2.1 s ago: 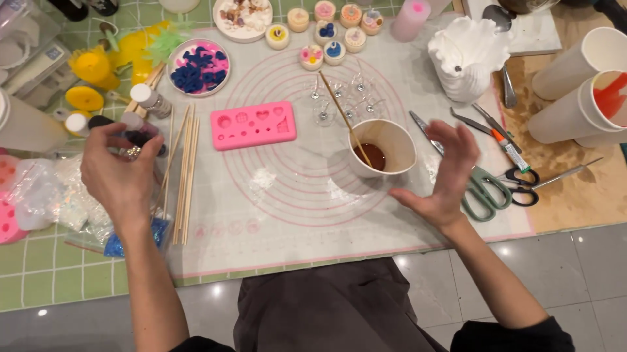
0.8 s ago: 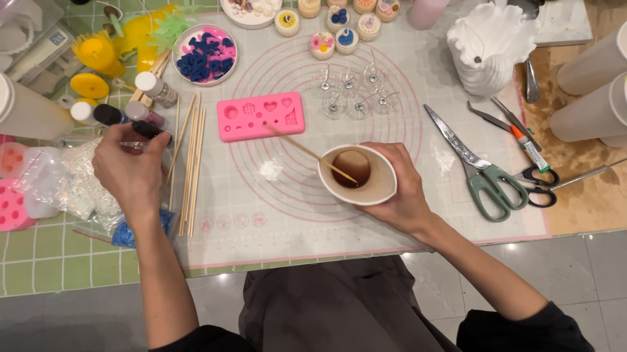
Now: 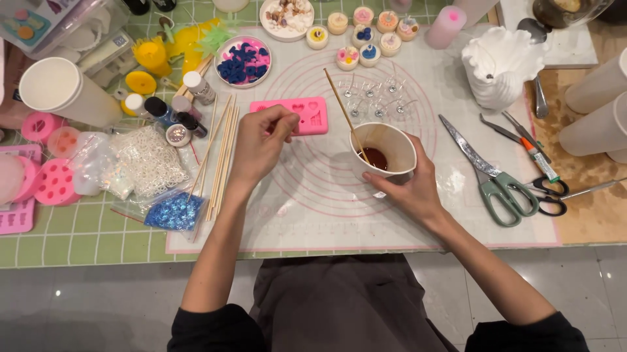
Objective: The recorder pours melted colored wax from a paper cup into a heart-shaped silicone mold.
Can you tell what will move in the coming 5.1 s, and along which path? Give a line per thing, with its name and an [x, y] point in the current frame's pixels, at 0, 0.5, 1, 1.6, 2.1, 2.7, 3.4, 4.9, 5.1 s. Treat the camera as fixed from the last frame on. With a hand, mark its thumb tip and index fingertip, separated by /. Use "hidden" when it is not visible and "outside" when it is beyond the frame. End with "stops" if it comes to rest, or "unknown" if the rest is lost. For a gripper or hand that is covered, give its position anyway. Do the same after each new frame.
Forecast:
white paper cup with pinched spout: [383, 152] [370, 148] [353, 156] [304, 133] [289, 141] [271, 139] [257, 111] [265, 102] [265, 102]
wooden stirring stick: [346, 115] [359, 103] [375, 115] [348, 116] [360, 121] [379, 123] [391, 110] [386, 115] [387, 115]
left hand: [296, 115]/[296, 128] [372, 183]/[345, 131] [372, 185]/[341, 134] [312, 158]/[297, 117] [282, 161]/[282, 119] [261, 157]/[267, 121] [253, 130]/[250, 106] [254, 119]/[263, 95] [252, 119]/[262, 94]
right hand: [366, 177]/[389, 133] [347, 172]/[389, 126] [364, 195]/[379, 142] [357, 112]/[351, 93] [374, 114]/[363, 121] [398, 117]/[385, 123] [419, 106]/[402, 116] [410, 111]/[395, 117] [410, 111]/[395, 117]

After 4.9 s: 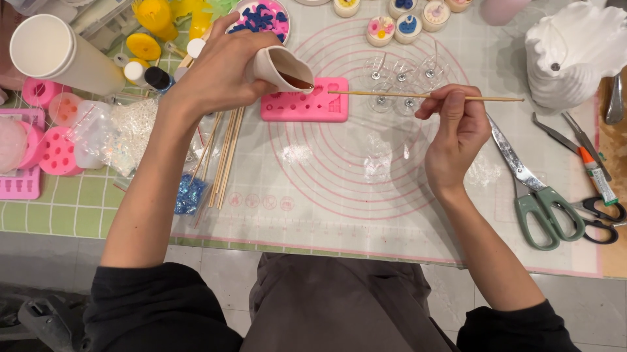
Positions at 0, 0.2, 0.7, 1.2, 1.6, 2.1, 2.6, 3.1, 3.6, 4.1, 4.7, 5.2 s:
white paper cup with pinched spout: [281, 70] [281, 71] [282, 71] [283, 71] [284, 70] [284, 69] [281, 68] [292, 73] [300, 78] stops
left hand: [269, 90]/[280, 62] [266, 89]/[279, 60] [267, 91]/[279, 64] [268, 92]/[279, 64] [268, 92]/[280, 63] [269, 92]/[280, 64] [271, 91]/[279, 60] [285, 99]/[290, 70] [287, 103]/[300, 73] stops

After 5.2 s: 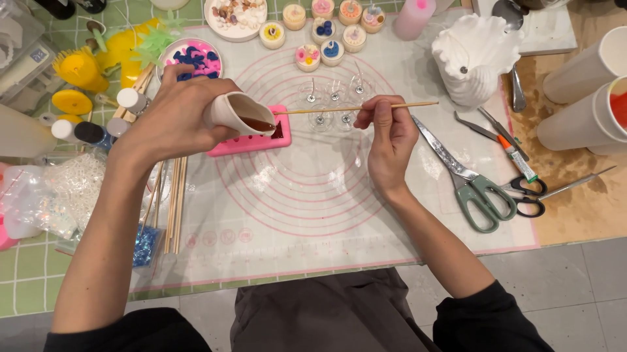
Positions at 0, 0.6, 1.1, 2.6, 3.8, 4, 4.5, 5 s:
white paper cup with pinched spout: [241, 114] [240, 114] [239, 112] [192, 103] stops
left hand: [231, 139]/[238, 111] [228, 139]/[237, 113] [229, 137]/[236, 108] [187, 126]/[198, 99] stops

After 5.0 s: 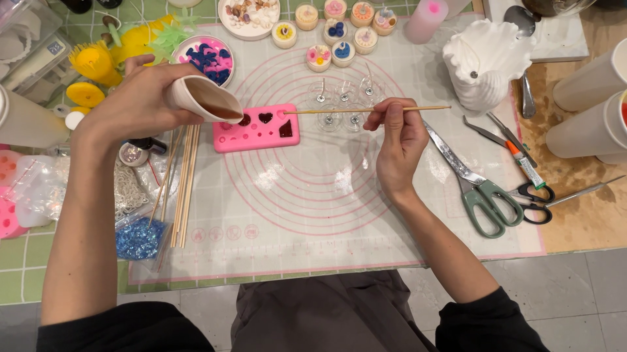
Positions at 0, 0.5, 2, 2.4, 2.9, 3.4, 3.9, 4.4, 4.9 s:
white paper cup with pinched spout: [205, 99] [193, 96] [182, 104] [181, 102] [182, 100] [181, 100] [183, 101] [186, 102] [190, 103]
left hand: [202, 125]/[212, 94] [192, 124]/[199, 90] [173, 128]/[189, 93] [178, 123]/[186, 93] [177, 122]/[186, 90] [177, 121]/[184, 91] [177, 122]/[186, 90] [182, 120]/[189, 91] [183, 118]/[195, 92]

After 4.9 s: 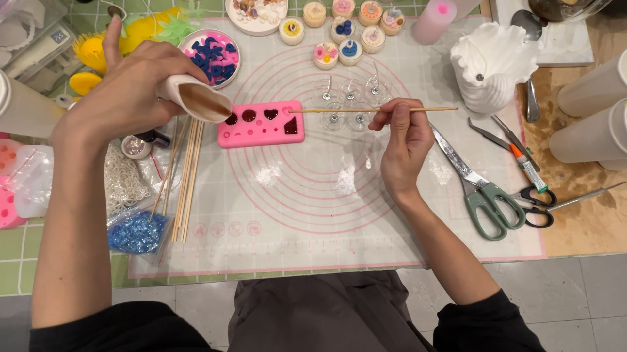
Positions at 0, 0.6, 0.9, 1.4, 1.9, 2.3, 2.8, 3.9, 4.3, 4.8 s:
white paper cup with pinched spout: [196, 99] [207, 105] [209, 107] [210, 107] [210, 109] [209, 110] [212, 82] [387, 186] stops
wooden stirring stick: [373, 110] [371, 111] [372, 111] [373, 111] [374, 111] [374, 111] [384, 109] [560, 132] [556, 114] [572, 115]
left hand: [189, 114]/[201, 88] [187, 110]/[208, 91] [192, 112]/[212, 91] [187, 109]/[212, 93] [189, 113]/[213, 92] [187, 115]/[210, 92] [217, 119]/[207, 69] [381, 227]/[373, 137] [385, 223]/[350, 141] [380, 213]/[363, 153]
right hand: [403, 106]/[384, 111] [401, 107]/[383, 112] [402, 108]/[383, 113] [403, 107]/[384, 113] [404, 107]/[386, 113] [403, 108]/[385, 113] [416, 107]/[396, 111] [493, 168]/[541, 138] [509, 132]/[536, 125] [396, 218]/[409, 190]

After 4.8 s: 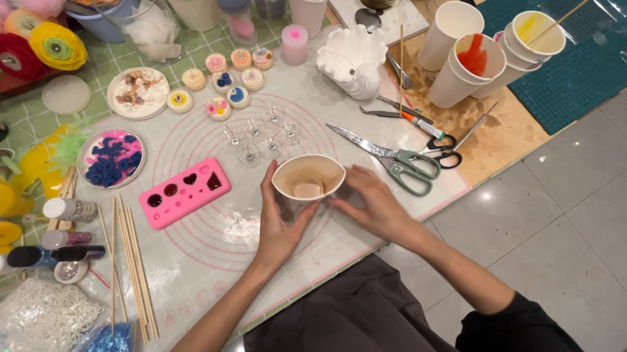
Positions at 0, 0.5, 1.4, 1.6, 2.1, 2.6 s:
white paper cup with pinched spout: [308, 180] [312, 178] [328, 202] [332, 201] [333, 202] [305, 189]
left hand: [316, 206]/[277, 165] [322, 207]/[289, 176] [329, 228]/[307, 178] [330, 228]/[311, 178] [330, 228]/[312, 179] [322, 213]/[292, 172]
right hand: [332, 204]/[330, 176] [350, 176]/[348, 162] [350, 180]/[347, 174] [351, 178]/[351, 174] [354, 179]/[357, 177] [415, 97]/[418, 93]

